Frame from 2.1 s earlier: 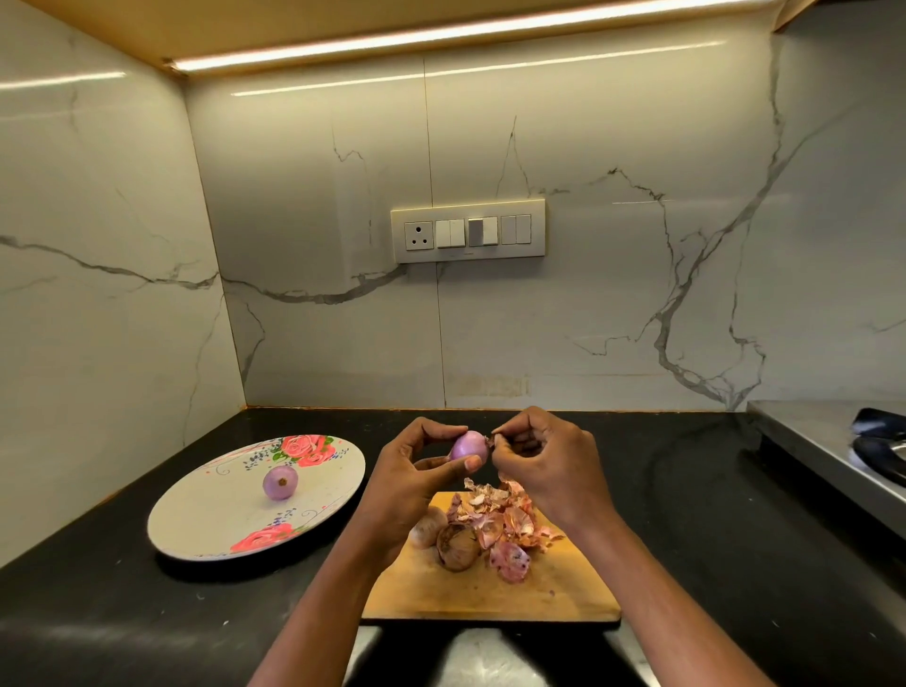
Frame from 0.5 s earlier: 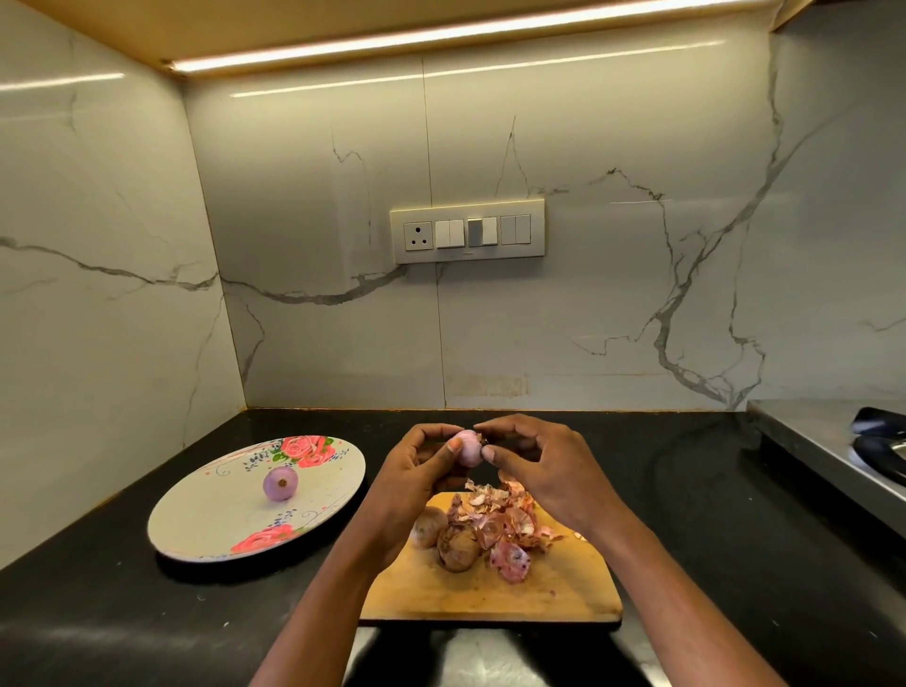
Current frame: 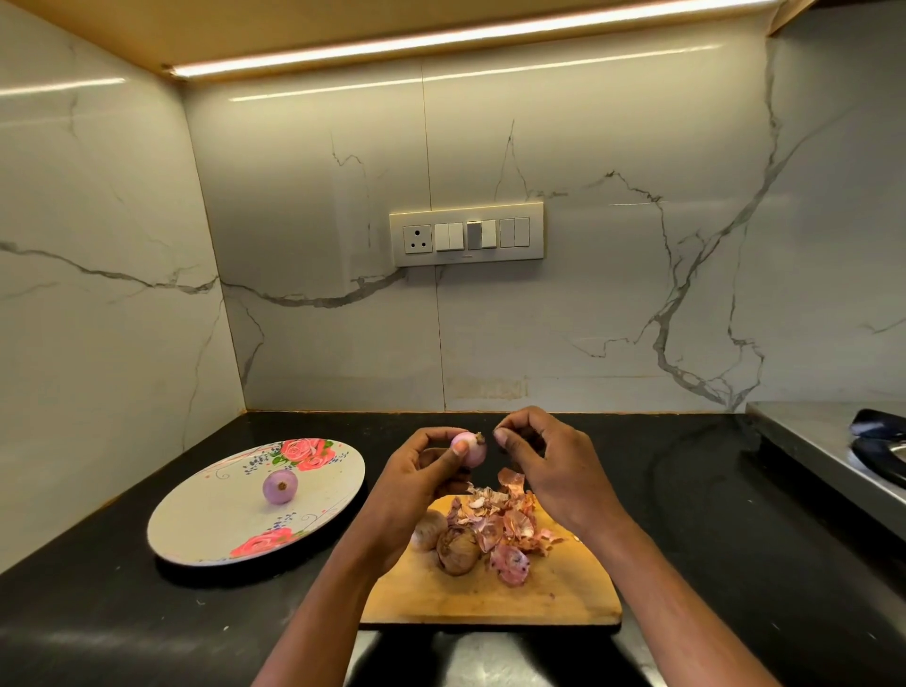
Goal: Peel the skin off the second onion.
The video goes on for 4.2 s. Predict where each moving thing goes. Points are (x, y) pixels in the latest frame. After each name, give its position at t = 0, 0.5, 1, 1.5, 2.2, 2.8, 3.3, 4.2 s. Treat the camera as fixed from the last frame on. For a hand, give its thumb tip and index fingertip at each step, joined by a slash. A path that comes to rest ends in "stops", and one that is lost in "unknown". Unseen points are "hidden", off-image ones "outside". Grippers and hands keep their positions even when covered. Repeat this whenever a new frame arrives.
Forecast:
left hand: (464, 450)/(467, 434) (451, 435)/(466, 445) (454, 438)/(470, 440) (467, 453)/(461, 429) (471, 468)/(454, 429) (474, 468)/(458, 430) (481, 483)/(460, 433) (479, 482)/(462, 436)
right hand: (501, 435)/(497, 432) (485, 445)/(478, 434) (490, 440)/(484, 425) (492, 447)/(488, 441) (485, 446)/(481, 437) (483, 446)/(481, 419) (483, 463)/(476, 441) (498, 438)/(488, 434)

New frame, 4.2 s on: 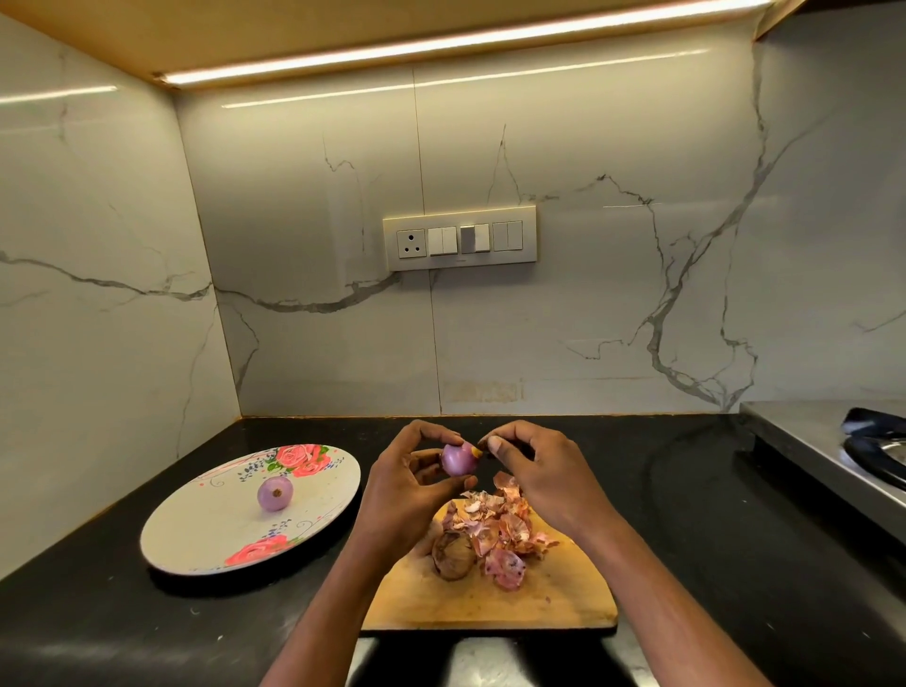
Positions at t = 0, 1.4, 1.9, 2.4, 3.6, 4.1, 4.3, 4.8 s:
left hand: (474, 486)/(457, 440) (464, 448)/(461, 437) (474, 463)/(466, 437) (463, 447)/(457, 438) (456, 436)/(457, 434) (452, 428)/(471, 449) (463, 432)/(467, 440) (475, 426)/(468, 430)
right hand: (493, 442)/(483, 438) (485, 447)/(481, 442) (480, 457)/(472, 450) (483, 456)/(473, 446) (476, 449)/(472, 461) (476, 438)/(471, 460) (480, 439)/(474, 458) (483, 431)/(473, 451)

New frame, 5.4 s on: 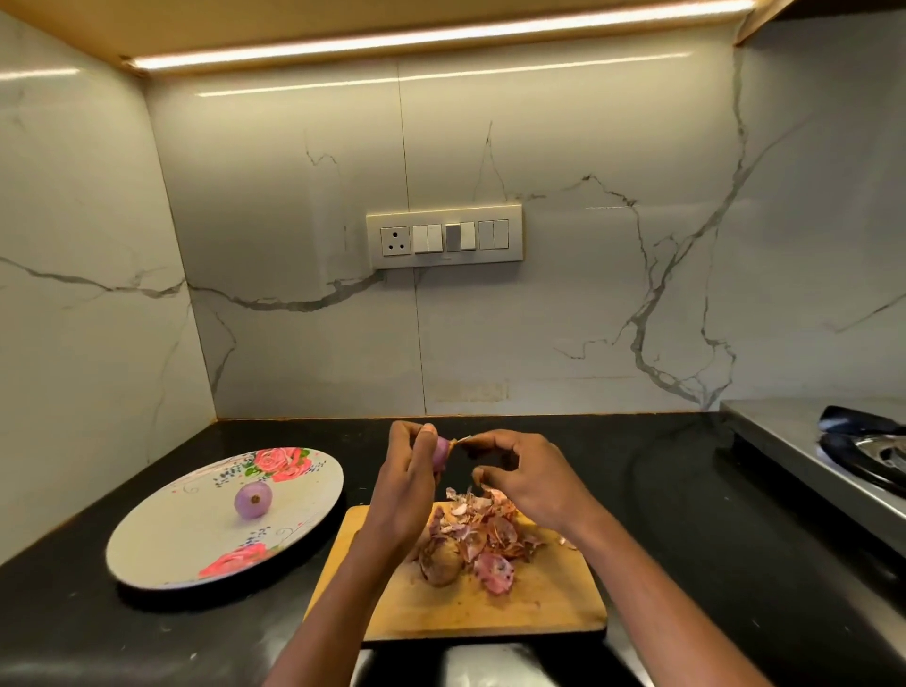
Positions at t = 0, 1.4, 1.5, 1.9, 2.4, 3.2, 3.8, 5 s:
left hand: (432, 423)/(440, 439) (423, 431)/(435, 459) (423, 432)/(436, 459) (425, 430)/(436, 455) (421, 428)/(440, 452) (416, 424)/(447, 445) (419, 420)/(447, 440) (445, 442)/(442, 431)
right hand: (472, 469)/(458, 440) (468, 487)/(467, 476) (465, 488)/(458, 465) (454, 467)/(449, 458) (453, 459)/(451, 461) (452, 449)/(451, 448) (455, 440)/(452, 434) (463, 467)/(467, 456)

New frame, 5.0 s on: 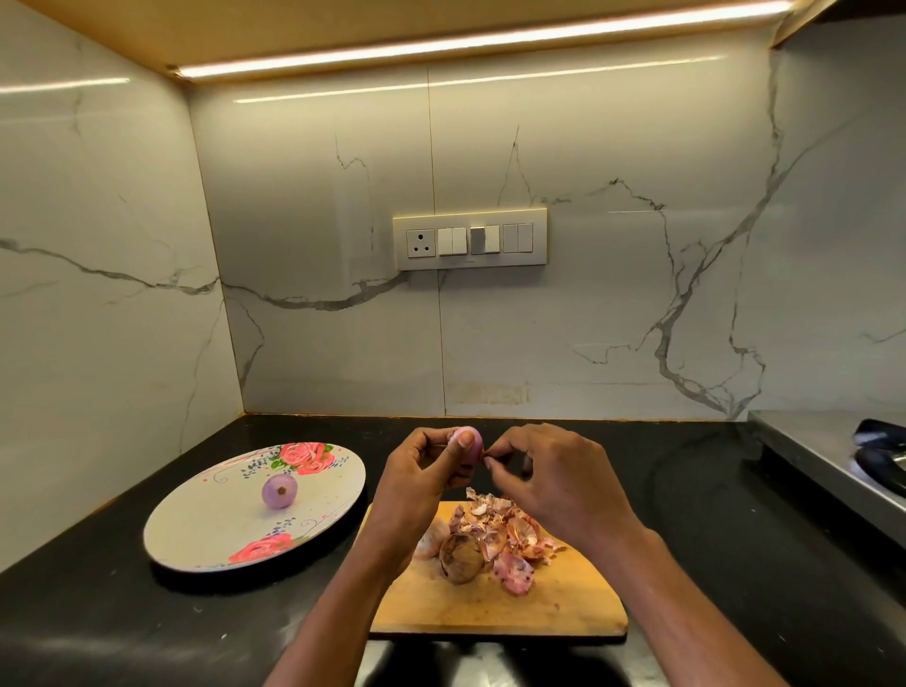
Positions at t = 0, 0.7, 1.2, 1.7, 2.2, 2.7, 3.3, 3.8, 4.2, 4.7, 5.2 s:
left hand: (468, 441)/(465, 431) (442, 425)/(466, 425) (447, 427)/(456, 431) (464, 443)/(457, 449) (460, 444)/(461, 455) (460, 439)/(461, 444) (457, 453)/(457, 458) (446, 435)/(458, 438) (445, 428)/(463, 436) (442, 429)/(463, 432) (453, 437)/(458, 440)
right hand: (484, 468)/(489, 456) (492, 439)/(489, 423) (474, 454)/(472, 430) (480, 465)/(478, 452) (476, 471)/(477, 461) (482, 460)/(477, 449) (478, 471)/(480, 472) (481, 445)/(478, 439) (466, 466)/(470, 441) (469, 459)/(481, 443) (474, 458)/(490, 441)

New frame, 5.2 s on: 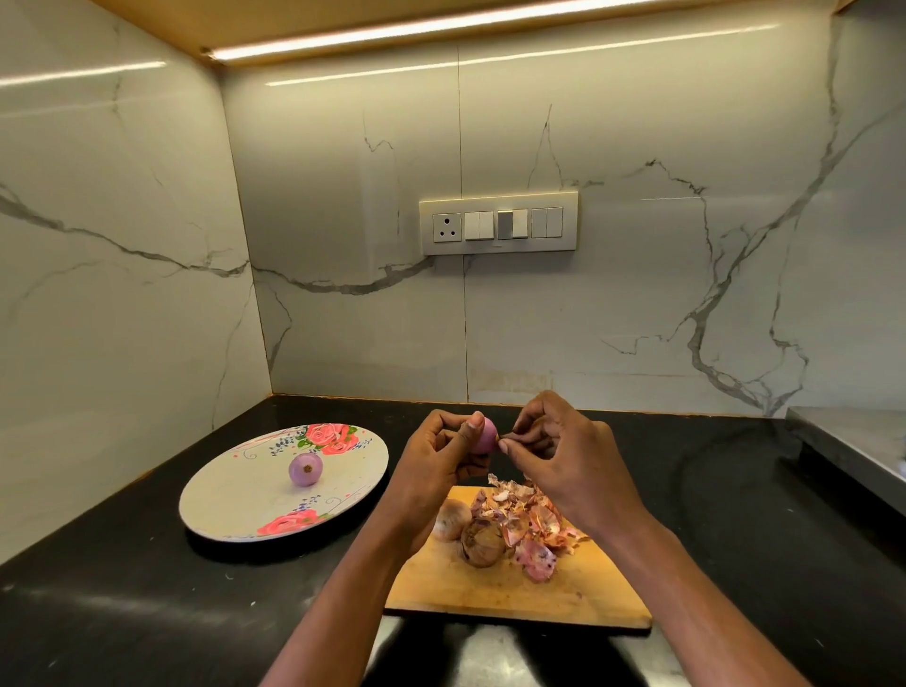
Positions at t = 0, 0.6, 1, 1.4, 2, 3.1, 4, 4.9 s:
small purple onion: (483, 435) (487, 429) (486, 430) (490, 440) (481, 423) (497, 427) (504, 428) (503, 423)
left hand: (478, 422)/(482, 425) (476, 419)/(490, 417) (483, 424)/(486, 412) (495, 436)/(489, 427) (479, 421)/(478, 407) (504, 443)/(497, 414) (510, 447)/(503, 419) (498, 429)/(494, 405)
right hand: (499, 444)/(515, 427) (515, 431)/(526, 409) (505, 447)/(514, 418) (499, 461)/(502, 424) (517, 428)/(504, 409) (520, 424)/(539, 395) (512, 421)/(545, 397) (521, 412)/(535, 391)

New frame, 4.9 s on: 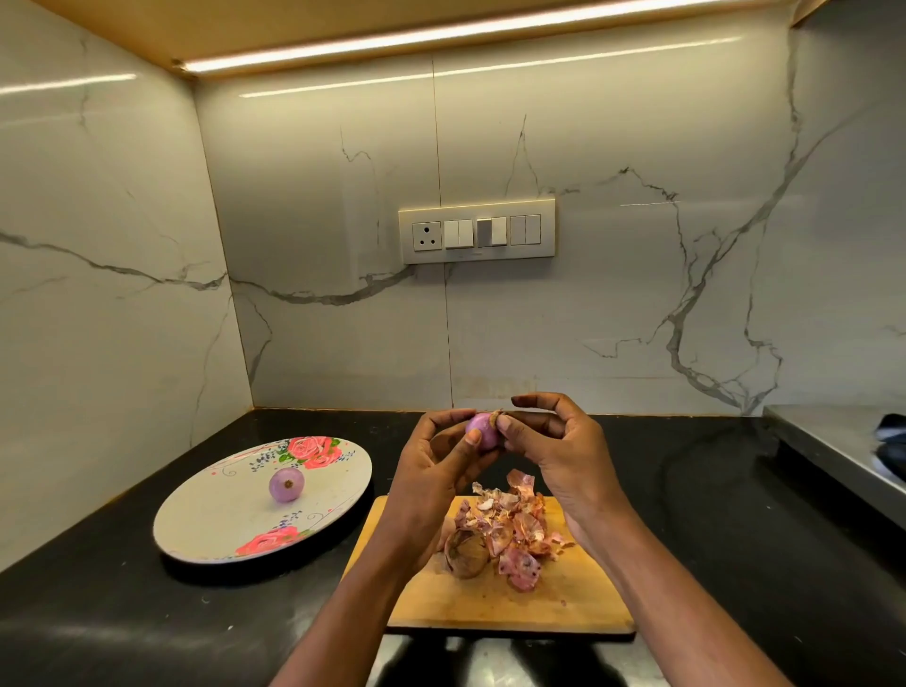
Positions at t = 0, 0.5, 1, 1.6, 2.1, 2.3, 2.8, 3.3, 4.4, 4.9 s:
left hand: (479, 437)/(475, 413) (479, 437)/(467, 413) (480, 437)/(476, 414) (501, 459)/(485, 425) (486, 447)/(473, 418) (487, 447)/(474, 422) (486, 451)/(470, 420) (491, 460)/(477, 430) (491, 456)/(483, 429) (490, 462)/(480, 418)
right hand: (501, 419)/(515, 398) (500, 422)/(494, 411) (502, 428)/(503, 418) (504, 432)/(499, 441) (497, 431)/(514, 406) (499, 434)/(515, 408) (498, 435)/(508, 405) (502, 444)/(514, 416) (502, 448)/(522, 419) (502, 449)/(512, 426)

